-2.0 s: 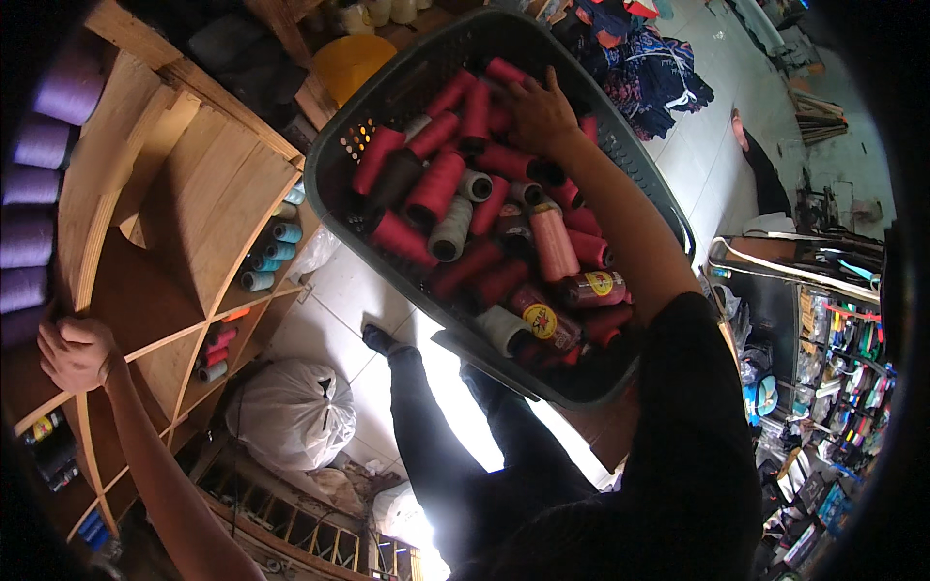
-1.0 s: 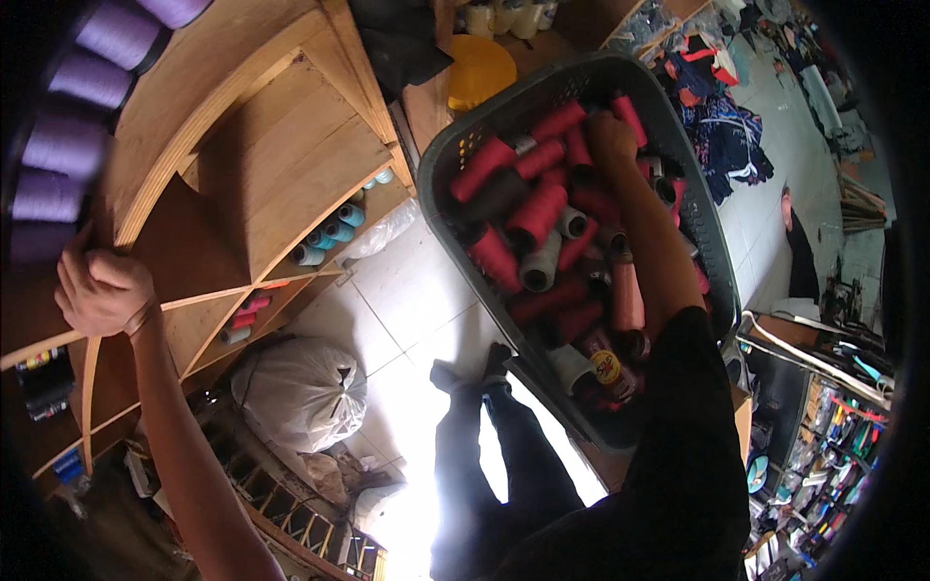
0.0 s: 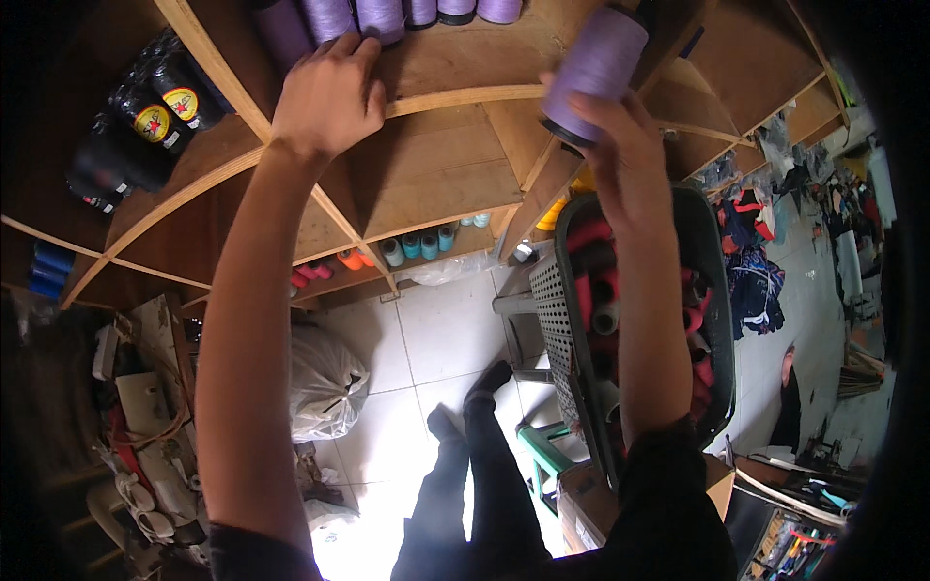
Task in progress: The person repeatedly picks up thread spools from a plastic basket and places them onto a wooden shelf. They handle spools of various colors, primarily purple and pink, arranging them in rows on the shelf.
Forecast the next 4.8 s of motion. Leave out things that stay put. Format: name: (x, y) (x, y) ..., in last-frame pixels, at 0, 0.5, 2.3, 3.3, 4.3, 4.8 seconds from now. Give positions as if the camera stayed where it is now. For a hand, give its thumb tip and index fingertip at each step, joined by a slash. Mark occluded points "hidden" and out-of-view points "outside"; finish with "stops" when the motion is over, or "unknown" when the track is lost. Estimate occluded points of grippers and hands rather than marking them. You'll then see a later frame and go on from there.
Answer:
light purple thread spool: (593, 76) (437, 10) outside stops
light purple thread spool: hidden hidden hidden hidden (495, 5) outside
left hand: (371, 82)/(363, 58) (384, 75)/(375, 51) (314, 70)/(312, 47) (409, 83)/(430, 41) (396, 82)/(366, 67) (398, 83)/(365, 65)
right hand: (584, 86)/(577, 71) (419, 27)/(445, 8) (630, 241)/(646, 247) (658, 246)/(667, 241) (466, 40)/(509, 9) (460, 22)/outside

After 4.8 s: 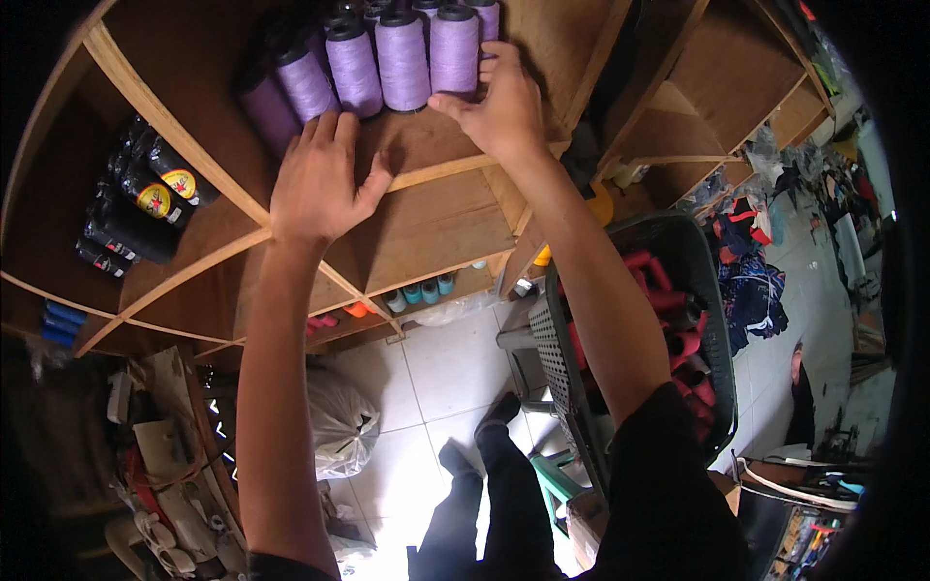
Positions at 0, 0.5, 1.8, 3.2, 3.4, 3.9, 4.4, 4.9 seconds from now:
left hand: (385, 155)/(352, 137) (382, 158)/(349, 142) (374, 158)/(339, 134) (372, 150)/(342, 144) (374, 150)/(345, 143) (365, 146)/(345, 135) (337, 134)/(330, 123) (322, 135)/(316, 121)
right hand: (441, 82)/(486, 49) outside/(481, 7) outside (480, 62)/(489, 41) (500, 72)/(507, 48) (561, 253)/(568, 236) (601, 384)/(610, 359) (623, 386)/(630, 369)

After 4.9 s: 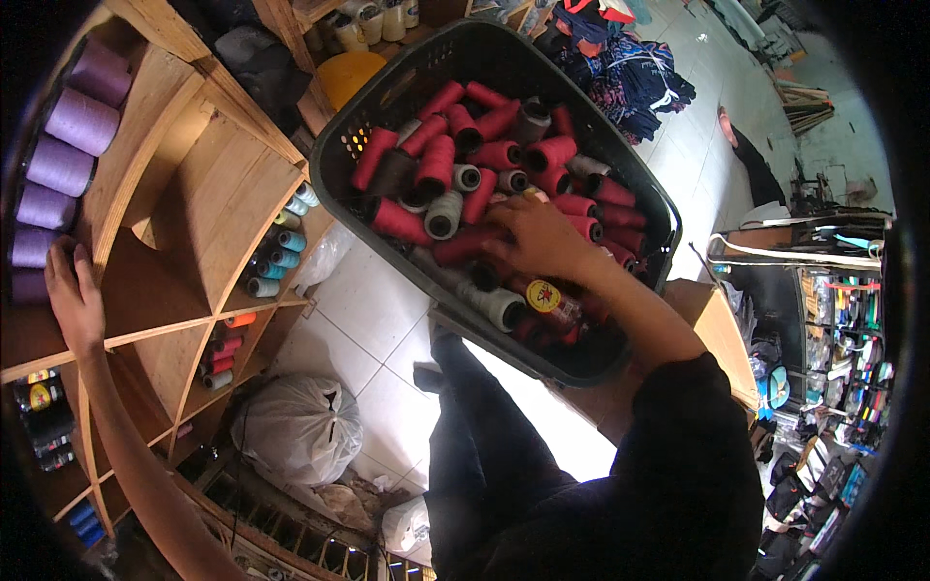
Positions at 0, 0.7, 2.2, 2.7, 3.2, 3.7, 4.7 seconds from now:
dark purple thread spool: hidden hidden (509, 79) (463, 120) (148, 95) (47, 265) (42, 308)
left hand: (73, 250)/(67, 242) (66, 269)/(54, 257) (72, 253)/(63, 249) (82, 242)/(71, 240) (85, 238)/(74, 240) (127, 266)/(104, 244) (114, 254)/(81, 266)
right hand: (494, 239)/(494, 215) (472, 104)/(477, 102) (551, 94)/(544, 89) (490, 138)/(459, 110) (136, 118)/(169, 61) (57, 296)/(50, 243) (474, 218)/(476, 195)

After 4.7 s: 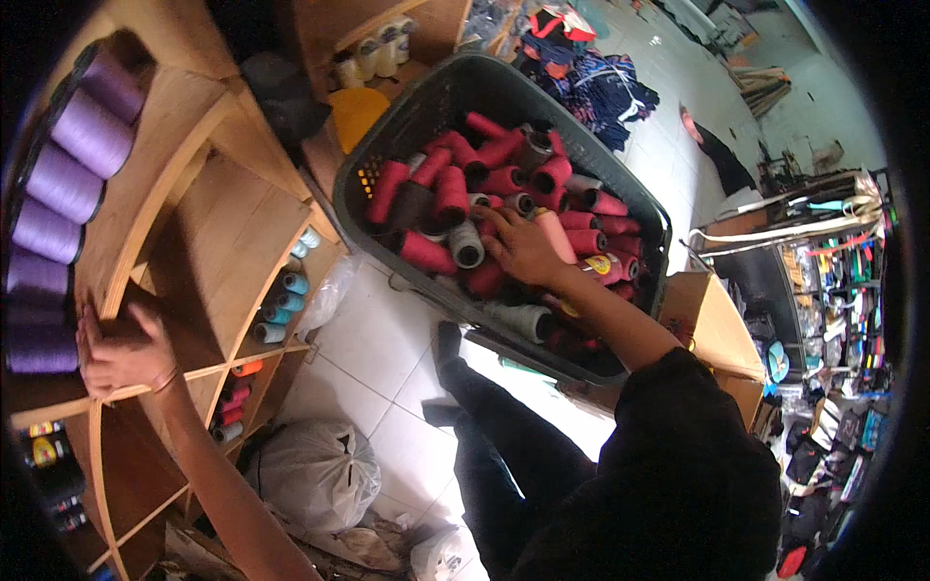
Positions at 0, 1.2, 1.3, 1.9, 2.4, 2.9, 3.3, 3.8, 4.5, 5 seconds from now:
gray-green thread spool: (520, 318) (520, 318) (520, 318) (538, 255) (534, 234) stops
wrapped maroon spool with yellow label: (602, 269) (602, 269) (602, 269) (602, 269) (602, 269) (602, 269) (592, 235) (579, 197) (565, 211) (565, 211)
dark red thread spool: hidden hidden hidden hidden hidden hidden hidden hidden (592, 272) (605, 192)
left hand: (123, 294)/(86, 307) (131, 302)/(77, 325) (130, 301)/(77, 324) (128, 293)/(80, 314) stops
right hand: (487, 243)/(485, 221) (572, 171)/(580, 148) (559, 202)/(563, 175) (558, 275)/(544, 236) (597, 354)/(603, 339) (587, 332)/(594, 319) (556, 256)/(580, 211) (566, 177)/(583, 153) (597, 315)/(593, 249) (604, 211)/(611, 190)

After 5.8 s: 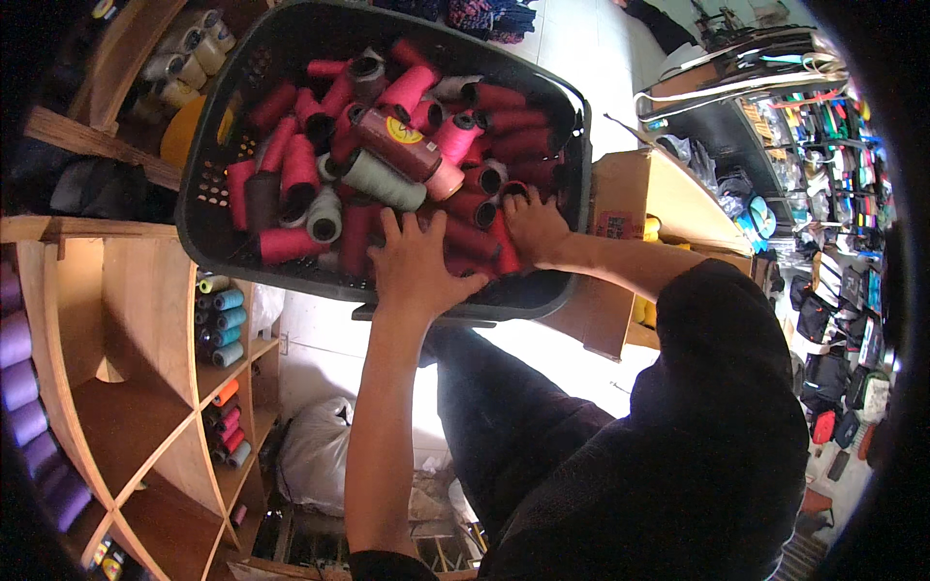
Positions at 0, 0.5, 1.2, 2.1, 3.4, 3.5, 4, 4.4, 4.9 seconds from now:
gray-green thread spool: (384, 180) (384, 180) (384, 180) (384, 180) (375, 197) (375, 179) (377, 170) (366, 176) (371, 186)
wrapped maroon spool with yellow label: (392, 252) (381, 252) (365, 261) (240, 179) hidden hidden hidden hidden hidden
bright red thread spool: hidden hidden (517, 208) (330, 39) (324, 83) stops
left hand: (472, 280)/(437, 218) (454, 290)/(437, 240) (418, 259)/(408, 246) (252, 202)/(233, 170) (379, 263)/(390, 215) (382, 259)/(394, 215) (383, 247)/(385, 202) (362, 219)/(364, 212) (356, 243)/(355, 221)
right hand: (523, 242)/(513, 196) (522, 239)/(514, 200) (528, 278)/(517, 219) (362, 66)/(351, 38) (478, 259)/(465, 237) (449, 291)/(429, 289) (433, 284)/(423, 280) (441, 278)/(442, 271) (413, 276)/(420, 274)

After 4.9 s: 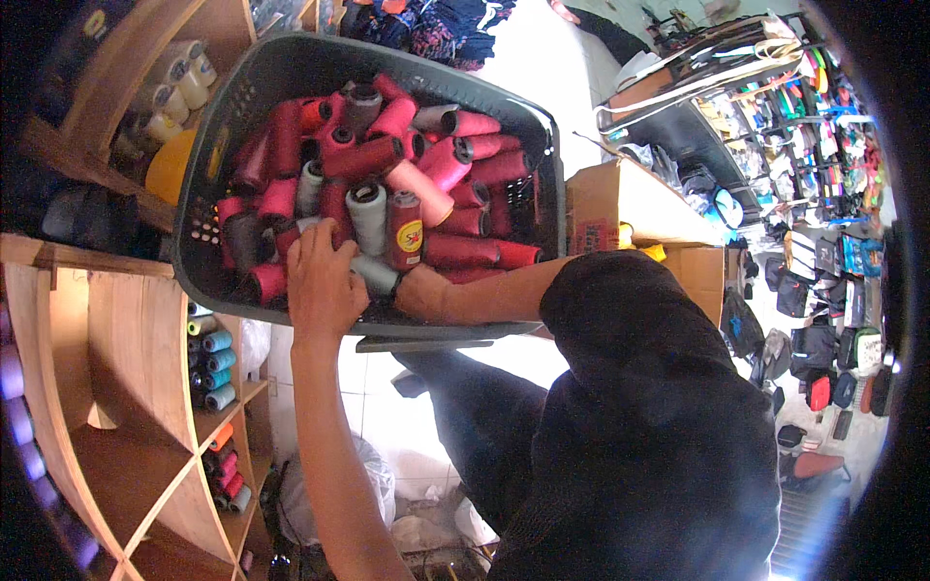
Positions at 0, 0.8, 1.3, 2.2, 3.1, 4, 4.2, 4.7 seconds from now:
dark purple thread spool: hidden hidden (387, 264) (133, 441) hidden hidden hidden hidden
light purple thread spool: hidden hidden hidden (382, 290) (53, 360) hidden hidden hidden
left hand: (349, 274)/(347, 252) (358, 309)/(352, 303) (376, 299)/(353, 261) (100, 463)/(79, 435) unknown
right hand: (401, 305)/(408, 303) (411, 301)/(409, 282) (395, 247)/(389, 234) (410, 288)/(403, 272) unknown

